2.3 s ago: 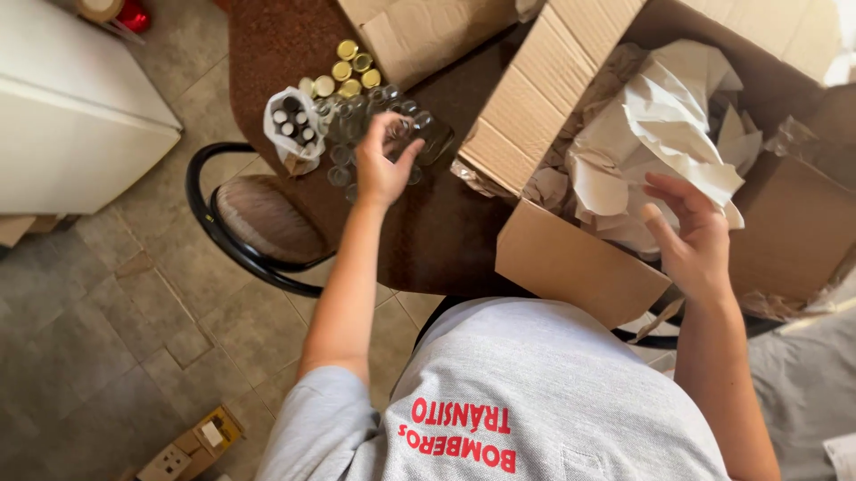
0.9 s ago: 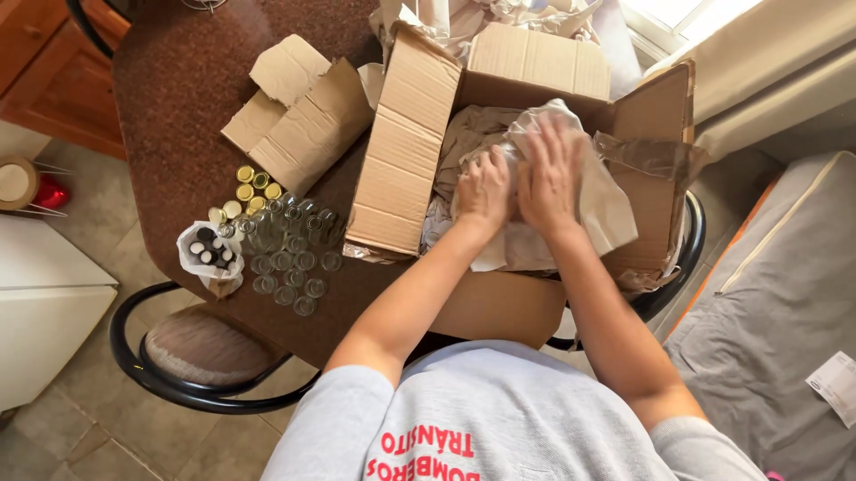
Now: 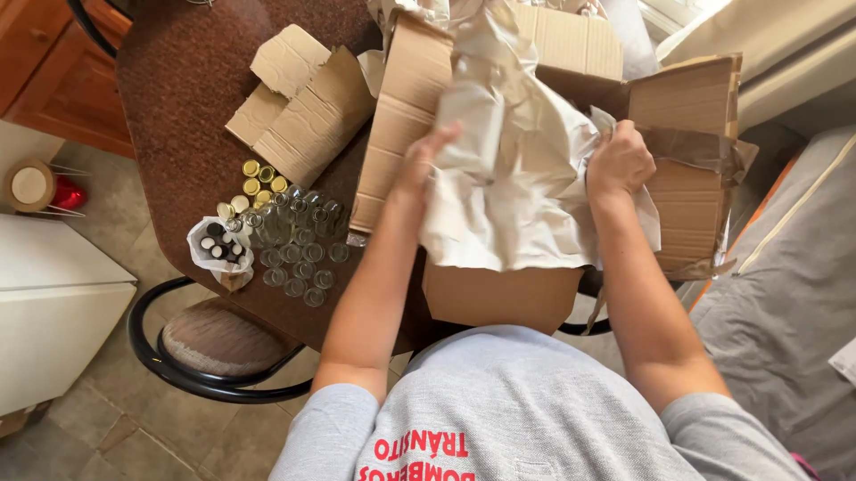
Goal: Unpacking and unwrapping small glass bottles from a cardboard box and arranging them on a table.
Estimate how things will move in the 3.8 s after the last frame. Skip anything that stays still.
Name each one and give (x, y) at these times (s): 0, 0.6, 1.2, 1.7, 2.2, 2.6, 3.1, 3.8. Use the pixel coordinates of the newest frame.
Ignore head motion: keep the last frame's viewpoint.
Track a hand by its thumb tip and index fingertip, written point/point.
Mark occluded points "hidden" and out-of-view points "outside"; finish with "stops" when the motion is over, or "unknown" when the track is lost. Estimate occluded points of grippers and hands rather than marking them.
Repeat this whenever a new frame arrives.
clear glass flask bottle: hidden hidden (519, 155) (544, 169) (549, 173) (552, 210) (374, 350) (352, 248)
large white wrapping paper sheet: (515, 167) (523, 165) (543, 167) (544, 180) (545, 171) (543, 163) (523, 188) (523, 188)
left hand: (467, 133)/(467, 133) (481, 132)/(490, 126) (482, 146)/(482, 141) (471, 137)/(482, 155) (469, 138)/(464, 141) (492, 135)/(489, 116) (416, 360)/(382, 311) (380, 251)/(340, 233)
right hand: (608, 134)/(617, 134) (524, 142)/(508, 153) (516, 153)/(523, 144) (556, 170)/(534, 159) (566, 182)/(529, 165) (592, 241)/(530, 201) (401, 387)/(370, 340) (415, 350)/(386, 292)

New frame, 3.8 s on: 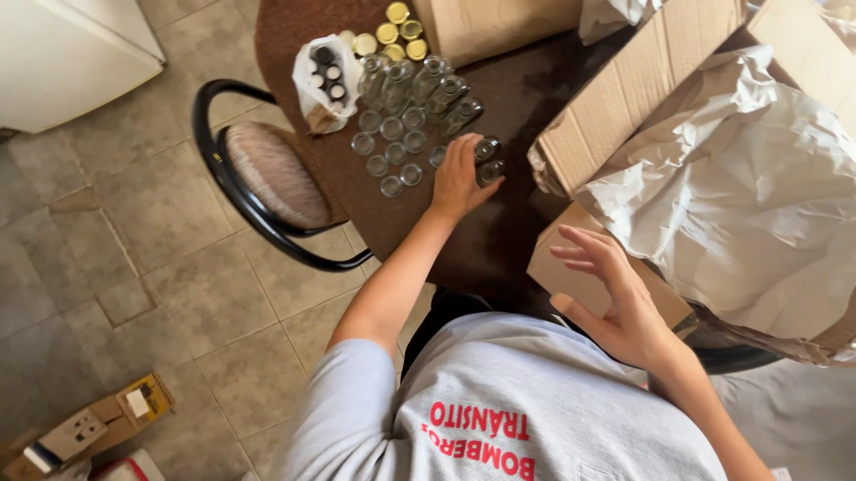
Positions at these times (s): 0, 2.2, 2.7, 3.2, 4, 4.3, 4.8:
large white wrapping paper sheet: (736, 200) hidden (830, 125) hidden hidden hidden hidden
white wrapping paper bundle: hidden (653, 220) (653, 220) (653, 220) (667, 216) (664, 219) (762, 194)
left hand: (500, 179)/(481, 137) (474, 191)/(469, 170) (475, 181)/(477, 166) (544, 176)/(550, 165) (693, 222)/(711, 211) (646, 246)/(718, 205) (742, 208)/(761, 93)

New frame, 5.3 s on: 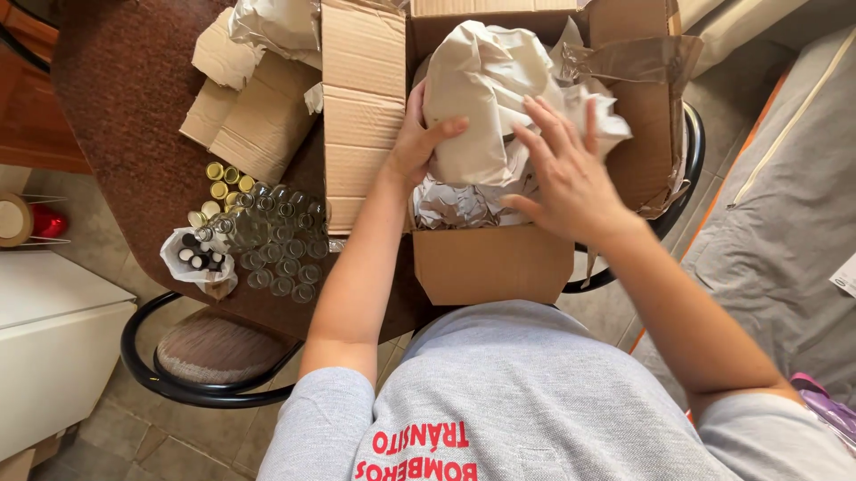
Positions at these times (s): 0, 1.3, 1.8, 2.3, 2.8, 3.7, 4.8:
clear glass flask bottle: hidden hidden hidden (503, 114) (496, 128) (446, 276) (322, 275)
white wrapping paper bundle: (495, 107) (490, 123) (494, 126) (481, 124) (481, 135) (441, 162) (441, 162)
left hand: (464, 121)/(441, 77) (479, 111)/(425, 91) (456, 97)/(473, 97) (489, 128)/(459, 112) (487, 139)/(462, 134) (438, 304)/(419, 263) (337, 278)/(310, 282)
right hand: (498, 203)/(513, 122) (530, 231)/(547, 219) (518, 106)/(505, 119) (498, 119)/(512, 128) (507, 141)/(510, 109) (454, 304)/(463, 263) (504, 178)/(506, 159)

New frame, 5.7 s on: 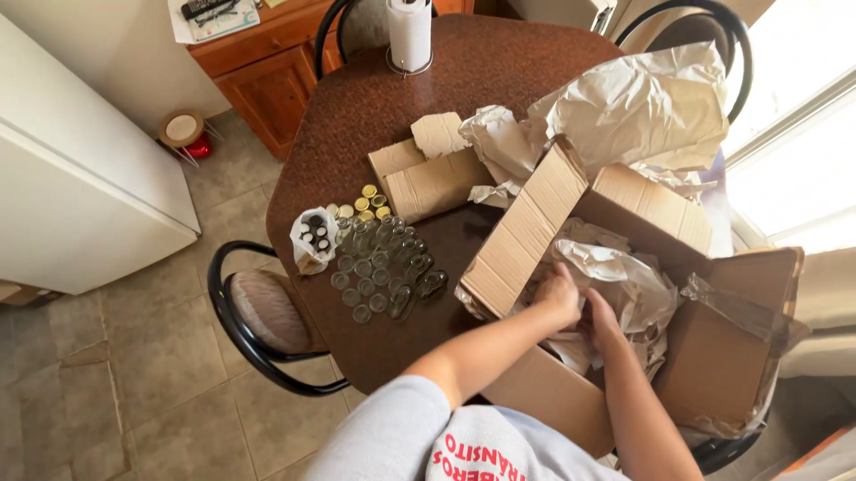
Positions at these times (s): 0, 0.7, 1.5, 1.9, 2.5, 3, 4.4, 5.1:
clear glass flask bottle: hidden hidden (654, 283) (659, 292) (415, 341) (420, 333) (411, 320) (411, 320)
white wrapping paper bundle: (609, 287) (609, 291) (612, 288) (598, 287) (577, 282) (577, 282) (604, 286) (601, 286)
left hand: (571, 310)/(557, 264) (579, 275)/(579, 272) (605, 296)/(562, 258) (608, 306)/(561, 262) (419, 355)/(408, 336) (421, 344)/(405, 331) (474, 364)/(476, 361) (530, 374)/(536, 367)
right hand: (579, 283)/(577, 298) (622, 271)/(604, 273) (655, 292)/(662, 286) (671, 308)/(660, 297) (560, 317)/(553, 306) (584, 307)/(580, 302) (573, 282)/(585, 294) (555, 288)/(566, 291)

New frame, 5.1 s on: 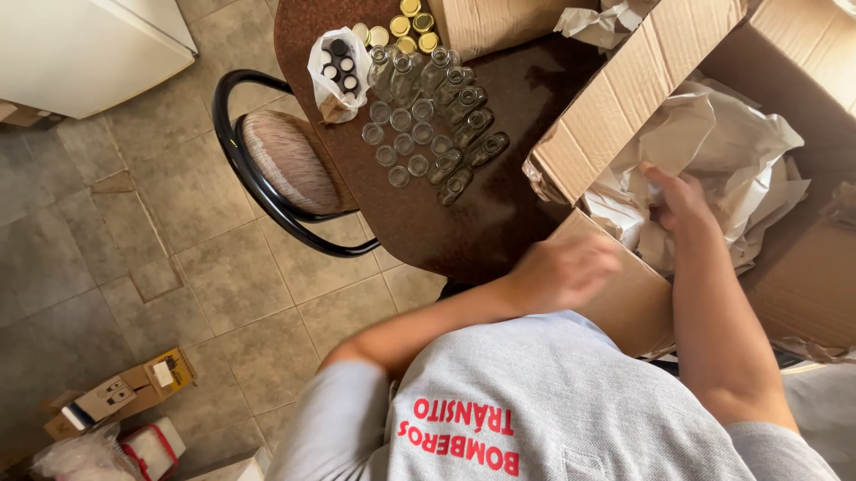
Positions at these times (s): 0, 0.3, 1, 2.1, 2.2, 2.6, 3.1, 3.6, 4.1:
clear glass flask bottle: hidden hidden hidden (410, 239) (407, 227) (419, 208) stops
white wrapping paper bundle: (702, 167) (734, 167) (775, 168) (699, 168) (699, 168) (763, 188) (701, 148) (654, 203) (592, 254)
open cardboard box: (702, 171) (702, 171) (702, 171) (702, 171) (702, 171) (702, 171) (702, 171) (695, 198) (653, 232)
crumpled brown packing paper: hidden hidden hidden (640, 167) (640, 167) (640, 167) (640, 167) (640, 167) (688, 190)
left hand: (606, 273)/(617, 268) (692, 183)/(675, 151) (682, 155)/(669, 132) (421, 250)/(404, 229) (417, 237)/(401, 223) (426, 217)/(410, 204) (601, 201)/(603, 156) (638, 234)/(667, 193) (619, 273)/(621, 271)
right hand: (640, 165)/(649, 168) (671, 164)/(678, 170) (710, 169)/(718, 163) (615, 256)/(621, 226) (645, 239)/(654, 216) (762, 226)/outside (604, 205)/(620, 198) (628, 252)/(625, 263) (696, 239)/(754, 233)

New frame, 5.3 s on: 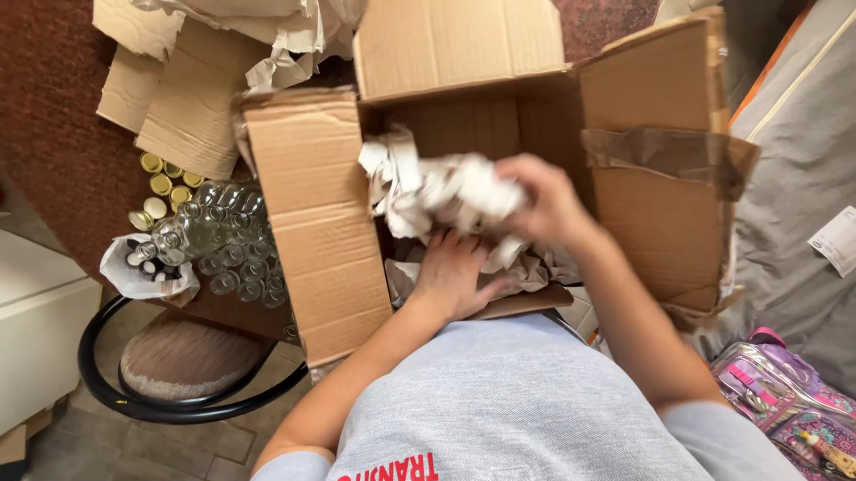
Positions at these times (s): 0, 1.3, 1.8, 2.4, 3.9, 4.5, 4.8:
white wrapping paper bundle: (448, 194) (512, 145) (514, 161) (515, 151) (434, 240) (452, 231) (459, 207)
open cardboard box: (475, 194) (489, 231) (468, 231) stops
crumpled brown packing paper: (488, 267) (492, 240) (500, 247) (489, 245) (443, 307) (443, 307) (464, 173)
left hand: (519, 284)/(489, 252) (459, 157)/(496, 123) (449, 167)/(490, 119) (446, 159)/(488, 112) (461, 275)/(470, 235) (444, 221)/(464, 186) (448, 216)/(458, 145)
right hand: (493, 217)/(494, 177) (521, 336)/(510, 306) (440, 286)/(428, 231) (554, 242)/(552, 239) outside (501, 282)/(467, 206) (484, 217)/(460, 148)

